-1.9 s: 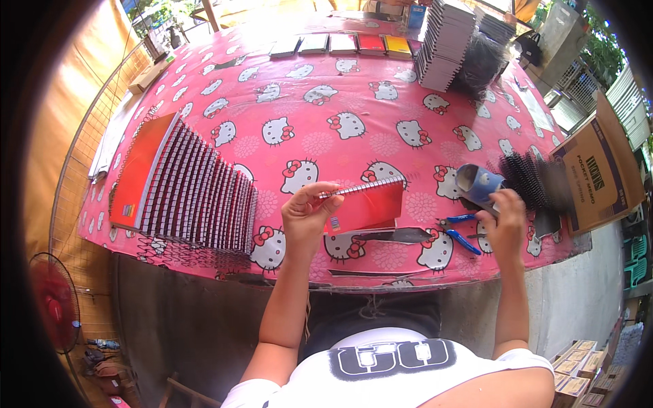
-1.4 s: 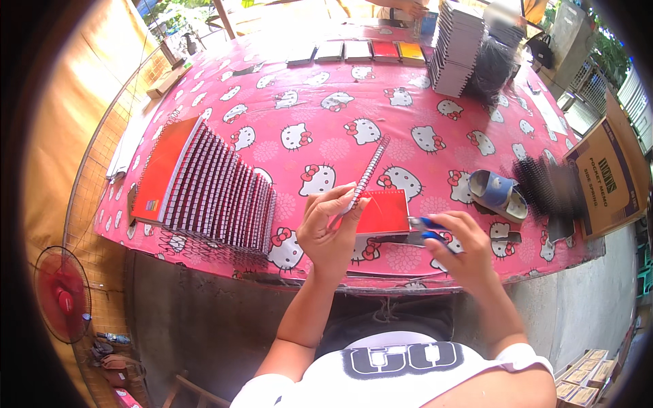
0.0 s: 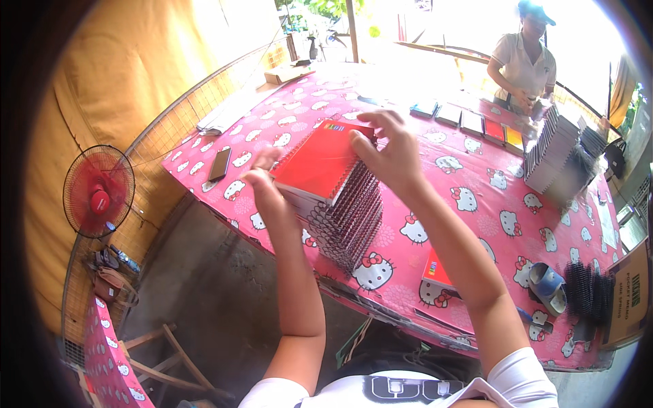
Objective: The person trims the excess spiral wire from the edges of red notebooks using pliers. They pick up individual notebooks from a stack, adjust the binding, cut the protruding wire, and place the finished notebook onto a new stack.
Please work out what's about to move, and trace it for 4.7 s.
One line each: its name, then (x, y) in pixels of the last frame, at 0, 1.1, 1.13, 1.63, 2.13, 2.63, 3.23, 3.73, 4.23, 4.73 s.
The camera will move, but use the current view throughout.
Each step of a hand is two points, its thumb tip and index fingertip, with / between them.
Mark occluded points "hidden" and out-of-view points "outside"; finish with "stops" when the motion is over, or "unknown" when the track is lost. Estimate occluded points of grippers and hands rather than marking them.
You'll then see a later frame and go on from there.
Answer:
red spiral notebook: (439, 271) (442, 263) (443, 262) (456, 267) (461, 266) (463, 263) (462, 265) (461, 267) (458, 266) (457, 271)
blue slide sandal: (547, 287) (547, 287) (547, 287) (547, 287) (547, 287) (547, 287) (547, 287) (547, 287) (547, 287) (517, 259)
black spiral coil: hidden hidden hidden hidden hidden (501, 279) (496, 281) (490, 280) (499, 281) (495, 290)
left hand: (241, 167)/(264, 149) (422, 246)/(417, 237) (425, 246)/(420, 238) (437, 265)/(448, 243) (466, 268)/(466, 261) (470, 269)/(470, 259) (470, 270)/(472, 263) (468, 271)/(470, 264) (463, 270)/(467, 259) (472, 282)/(467, 262)
right hand: (354, 133)/(364, 120) (443, 266)/(439, 244) (445, 267)/(443, 244) (459, 280)/(470, 268) (548, 263)/(551, 260) (497, 280)/(499, 268) (488, 276)/(492, 268) (477, 274)/(486, 268) (523, 278)/(529, 266) (517, 274)/(522, 258)

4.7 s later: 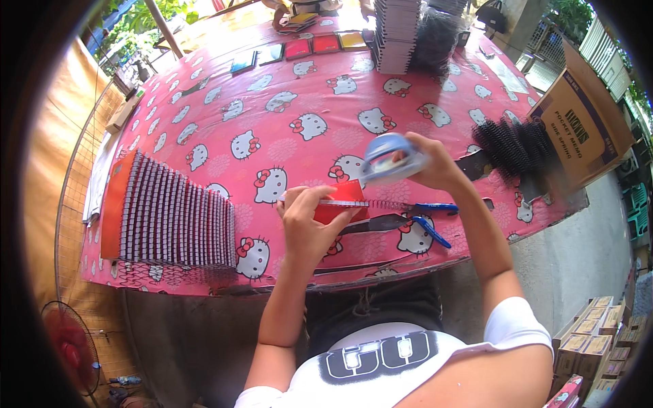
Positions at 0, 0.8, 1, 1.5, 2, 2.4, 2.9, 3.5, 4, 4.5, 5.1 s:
red spiral notebook: (332, 209) (326, 209) (330, 208) (334, 205) (319, 196) (330, 197) (234, 217) (111, 207) stops
red spiral notebook: (349, 192) (349, 192) (349, 192) (349, 192) (349, 192) (349, 192) (349, 192) (349, 192) (293, 209) (308, 206) (332, 195)
blue-handled pliers: (426, 217) (426, 217) (426, 217) (426, 217) (426, 217) (361, 233) (410, 206) (433, 203) stops
blue slide sandal: (393, 159) (377, 177) (365, 170) (332, 161) (461, 173) stops
black spiral coil: (388, 205) (368, 208) (365, 199) (343, 190) (328, 190) (336, 189) (200, 200) (101, 201) hidden hidden hidden
left hand: (353, 212)/(332, 197) (333, 209)/(311, 198) (323, 205)/(301, 191) (298, 208)/(287, 190) (323, 221)/(314, 217) (326, 223)/(322, 218) (178, 270)/(175, 273) (86, 247)/(83, 244) (250, 242)/(242, 220) (304, 219)/(295, 185) (334, 209)/(329, 201)
right hand: (406, 173)/(401, 153) (376, 183)/(367, 160) (365, 173)/(356, 155) (365, 166)/(357, 146) (439, 219)/(448, 193) (368, 249)/(367, 216) (407, 219)/(407, 201) (320, 232)/(303, 227) (321, 224)/(299, 217) (361, 203)/(362, 179) (404, 182)/(404, 172)

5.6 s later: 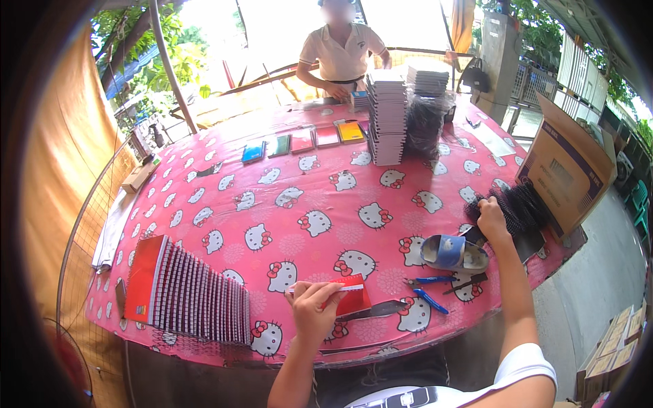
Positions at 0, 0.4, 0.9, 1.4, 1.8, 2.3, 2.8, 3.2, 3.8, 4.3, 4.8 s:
blue slide sandal: (454, 253) (454, 253) (454, 253) (454, 253) (454, 253) (454, 253) (454, 253) (448, 249) (410, 223) (384, 254) (380, 257)
black spiral coil: (488, 204) (386, 282) (385, 286) (387, 286) (384, 286) (380, 289) (383, 291) (392, 290) (388, 294) (385, 295) (377, 290)
left hand: (343, 293)/(339, 285) (352, 295)/(343, 288) (356, 296)/(346, 290) (356, 296)/(346, 292) (352, 296)/(346, 287) (353, 297)/(348, 289) (352, 298)/(349, 290) (355, 300)/(349, 286) (356, 300)/(342, 292) (358, 302)/(345, 293) (350, 298)/(334, 286)
right hand: (477, 210)/(478, 206) (373, 284)/(373, 278) (368, 287)/(370, 282) (366, 291)/(369, 285) (365, 289)/(364, 280) (362, 292)/(367, 286) (359, 294)/(366, 289) (444, 266)/(456, 243) (410, 246)/(425, 229) (390, 263)/(390, 241) (384, 264)/(384, 251)

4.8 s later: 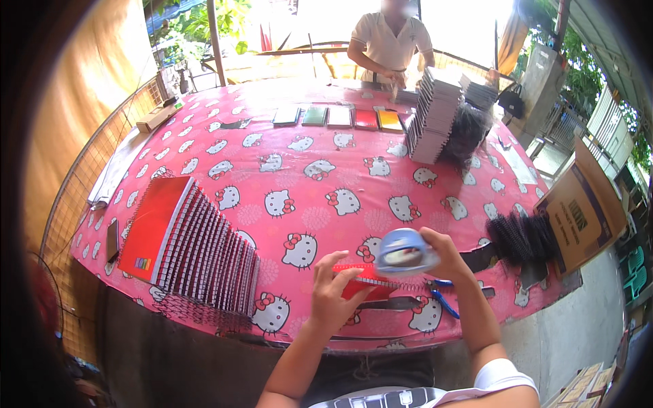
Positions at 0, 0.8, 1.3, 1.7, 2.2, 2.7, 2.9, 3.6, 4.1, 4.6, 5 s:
red spiral notebook: (365, 285) (360, 285) (361, 284) (363, 267) (362, 273) (337, 268) (316, 274) (327, 279) (331, 288) stops
blue-handled pliers: (439, 292) (439, 292) (438, 292) (391, 304) (380, 322) (442, 278) (438, 281) stops
blue slide sandal: (406, 253) (392, 241) (474, 256) stops
black spiral coil: (401, 286) (375, 273) (370, 273) (369, 262) (371, 269) (330, 255) (302, 261) (316, 264) (320, 276) stops
yellow spiral notebook: hidden hidden hidden hidden (317, 147) (317, 147) (317, 147) (317, 147) (317, 147) (340, 113) (387, 118)
left hand: (370, 288)/(359, 273) (333, 281)/(329, 265) (341, 282)/(332, 270) (362, 291)/(352, 291) (355, 300)/(354, 297) (304, 277)/(293, 273) (291, 279)/(286, 271) (310, 288)/(300, 278) (314, 297)/(303, 289) (306, 296)/(297, 287) (312, 301)/(304, 292)
right hand: (408, 261)/(411, 248) (415, 251)/(417, 235) (438, 301)/(449, 277) (390, 314)/(398, 289) (386, 321)/(377, 318) (437, 284)/(449, 269) (434, 291)/(446, 273) (324, 173)/(324, 155) (268, 160)/(278, 146) (345, 124)/(346, 122) (372, 135)/(372, 128)

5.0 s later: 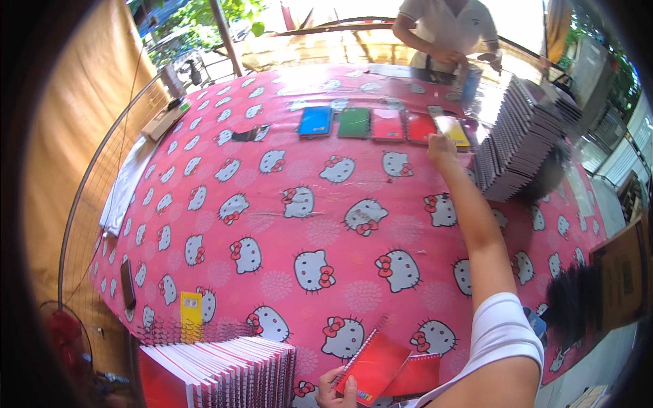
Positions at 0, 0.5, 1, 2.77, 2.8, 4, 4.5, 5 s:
red spiral notebook: (374, 365) (378, 366) (380, 355) (367, 376) (372, 389) outside stops
red spiral notebook: (418, 374) (418, 374) (418, 374) (418, 374) (418, 374) (418, 374) (402, 366) (396, 401)
black spiral coil: (361, 349) (365, 353) (367, 340) (352, 364) (357, 379) hidden hidden hidden
blue spiral notebook: (315, 120) (314, 123) (320, 178) (315, 184) stops
left hand: (355, 378)/(345, 367) (356, 378)/(344, 369) (358, 366)/(350, 354) (342, 389)/(332, 381) (343, 403)/(332, 396) unknown
right hand: (427, 144)/(426, 135) (322, 134)/(318, 128) (329, 203)/(320, 180) (437, 349)/(437, 318) (426, 370)/(431, 341) (373, 350)/(368, 325) (411, 343)/(411, 331) (417, 367)/(422, 361)

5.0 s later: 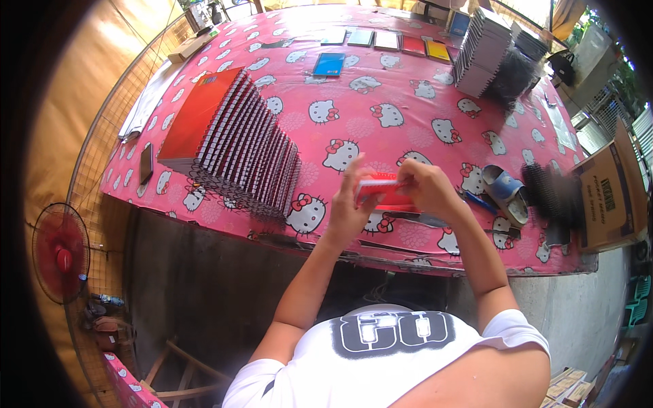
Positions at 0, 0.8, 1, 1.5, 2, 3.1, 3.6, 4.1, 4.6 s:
red spiral notebook: (383, 189) (390, 185) (395, 183) (395, 188) (395, 186) (362, 158) (367, 154) (363, 153) (392, 184)
black spiral coil: hidden hidden (521, 184) (444, 185) (438, 188) hidden (421, 162) (410, 164) (436, 191)
blue spiral notebook: (329, 64) (329, 64) (329, 64) (329, 64) (329, 64) (345, 63) outside hidden hidden
left hand: (372, 186)/(358, 159) (395, 188)/(393, 178) (402, 185)/(401, 177) (403, 191)/(399, 179) (407, 189)/(400, 182) (389, 168)/(386, 162) (387, 162)/(384, 154) (385, 162)/(383, 152) (407, 193)/(402, 184)
right hand: (402, 187)/(405, 175) (462, 178)/(467, 168) (521, 184)/(528, 184) (439, 194)/(436, 184) (423, 193)/(420, 184) (320, 71)/(329, 66) outside (422, 139)/(401, 100) (422, 198)/(430, 181)

